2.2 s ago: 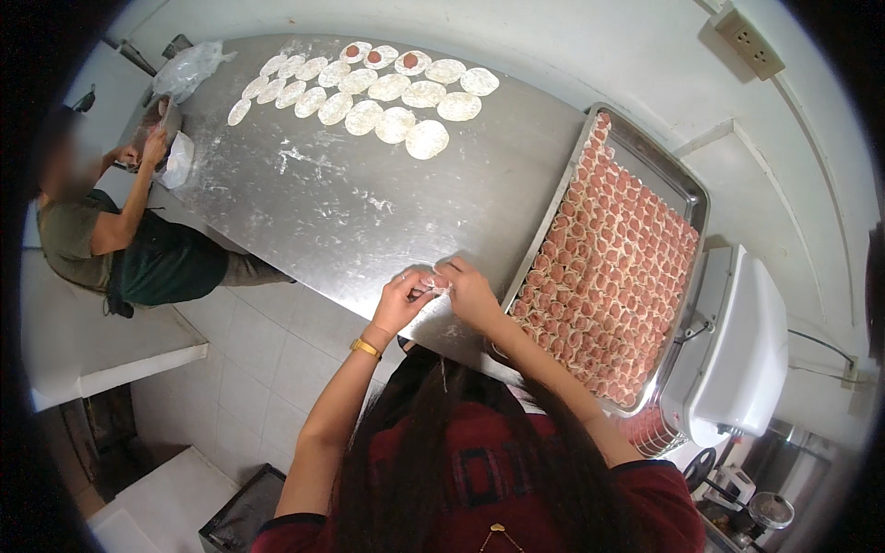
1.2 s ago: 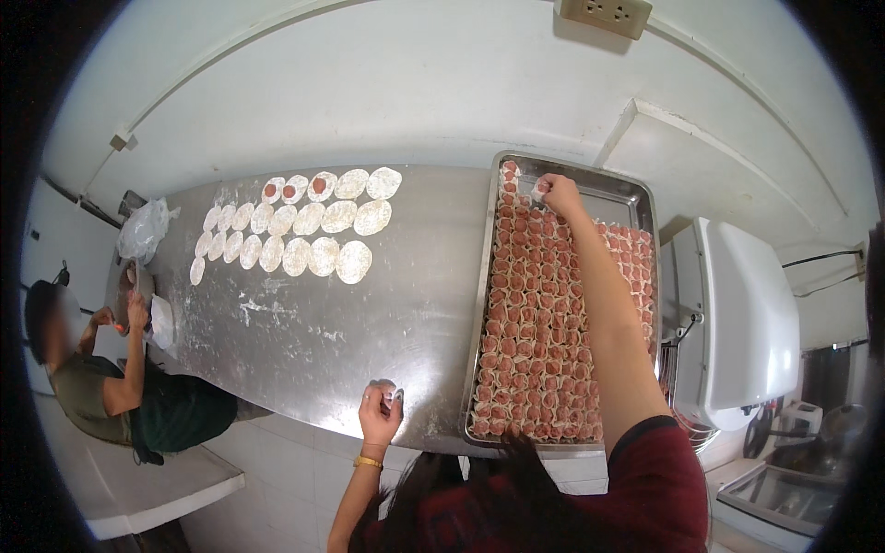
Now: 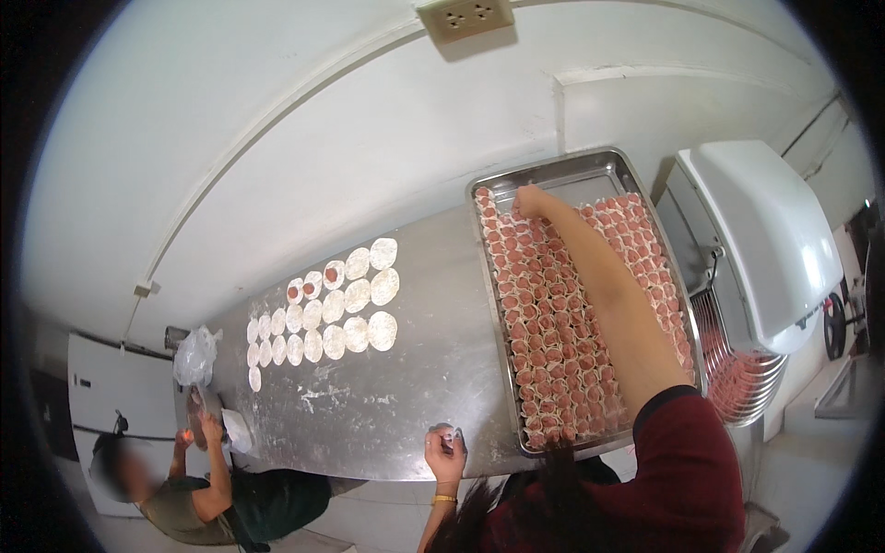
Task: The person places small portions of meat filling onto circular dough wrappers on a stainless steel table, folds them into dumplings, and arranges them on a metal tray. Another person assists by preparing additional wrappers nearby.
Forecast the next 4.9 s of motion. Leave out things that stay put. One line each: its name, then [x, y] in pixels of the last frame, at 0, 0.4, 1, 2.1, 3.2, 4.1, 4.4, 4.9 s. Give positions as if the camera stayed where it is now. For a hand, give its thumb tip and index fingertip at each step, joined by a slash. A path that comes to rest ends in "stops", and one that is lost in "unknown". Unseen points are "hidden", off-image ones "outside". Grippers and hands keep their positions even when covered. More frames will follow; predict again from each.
dough wrapper with meat filling: [295, 292] [295, 292] [295, 292] [395, 362] [452, 397] [450, 401] [463, 410] [465, 412]
left hand: [457, 436]/[450, 434] [463, 435]/[456, 431] [299, 308]/[298, 310] [371, 361]/[385, 351] [437, 410]/[437, 394] [444, 415]/[434, 400] [454, 417]/[448, 414] [466, 421]/[459, 405]
right hand: [524, 210]/[517, 213] [529, 209]/[516, 208] [589, 288]/[580, 268] [445, 373]/[440, 366] [471, 395]/[464, 384] [472, 403]/[467, 389] [479, 410]/[469, 395] [479, 412]/[466, 404]

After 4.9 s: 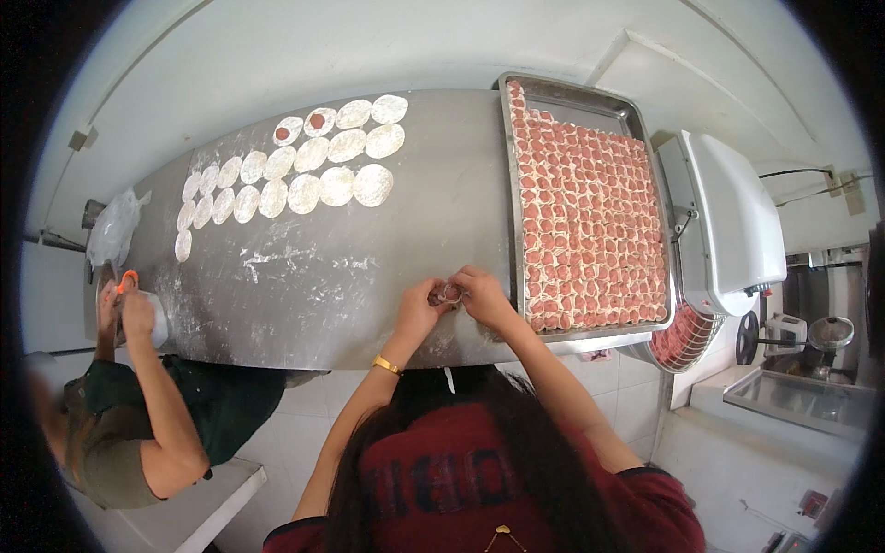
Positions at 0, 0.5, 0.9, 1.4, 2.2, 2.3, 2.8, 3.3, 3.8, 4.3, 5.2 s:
dough wrapper with meat filling: [451, 292] [452, 294] [450, 292] [450, 289] [441, 288] [449, 285] [570, 106] [554, 117] stops
left hand: [448, 302]/[442, 283] [446, 303]/[440, 290] [446, 302]/[440, 289] [447, 299]/[441, 285] [436, 299]/[437, 282] [421, 295]/[419, 279] [409, 296]/[408, 285] [408, 300]/[405, 289] [408, 301]/[403, 289] [409, 301]/[406, 290] [311, 193]/[305, 188]
right hand: [465, 294]/[453, 283] [463, 292]/[453, 282] [468, 291]/[454, 281] [467, 293]/[451, 278] [454, 293]/[446, 279] [452, 289]/[446, 277] [561, 116]/[563, 108] [557, 126]/[547, 117] [550, 124]/[545, 115] [553, 123]/[539, 115] [383, 147]/[374, 142]

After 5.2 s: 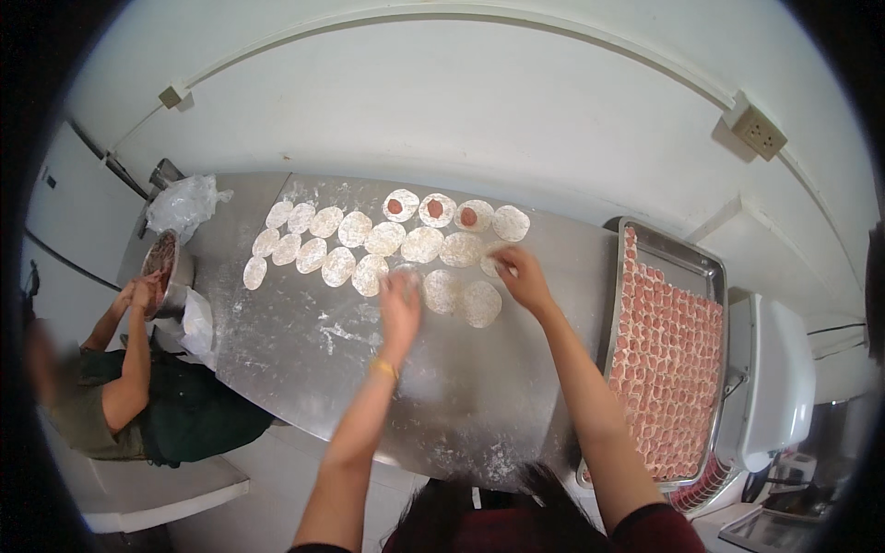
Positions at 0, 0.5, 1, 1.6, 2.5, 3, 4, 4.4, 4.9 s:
dough wrapper with meat filling: [400, 206] [393, 203] [373, 206] [399, 190] [492, 335] [508, 410] [510, 428] [507, 437] [511, 442]
left hand: [413, 286]/[407, 277] [381, 208]/[375, 212] [365, 221]/[366, 210] [404, 191]/[390, 187] [474, 326]/[492, 320] [488, 408]/[495, 394] [491, 429]/[492, 417] [498, 441]/[498, 423] [504, 446]/[498, 433]
right hand: [499, 266]/[491, 257] [604, 440]/[601, 421] [578, 430]/[575, 412] [550, 449]/[544, 435] [528, 373]/[519, 362] [520, 417]/[520, 405] [515, 437]/[519, 418] [515, 438]/[514, 422] [519, 445]/[517, 431]

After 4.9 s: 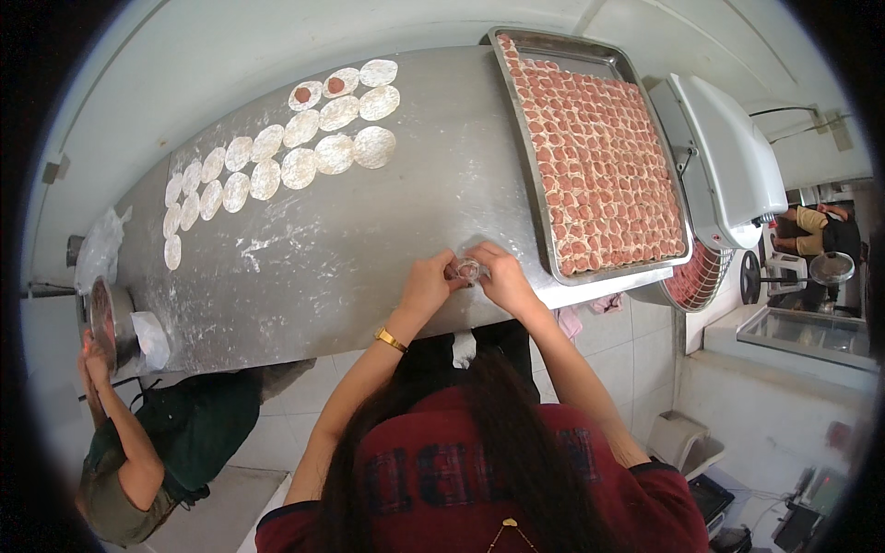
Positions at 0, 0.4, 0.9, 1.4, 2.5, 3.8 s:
dough wrapper with meat filling: [467, 268] [467, 266] [463, 266] [463, 261] [511, 272] [547, 72]
dough wrapper with meat filling: [304, 95] [304, 95] [304, 95] [304, 95] [307, 100] [345, 257]
left hand: [466, 281]/[452, 269] [461, 280]/[450, 265] [459, 276]/[452, 261] [456, 271]/[452, 254] [300, 113]/[294, 120] [319, 277]/[324, 259]
right hand: [480, 272]/[470, 256] [483, 267]/[473, 252] [477, 271]/[465, 251] [478, 266]/[466, 244] [509, 283]/[506, 256] [553, 78]/[540, 72]

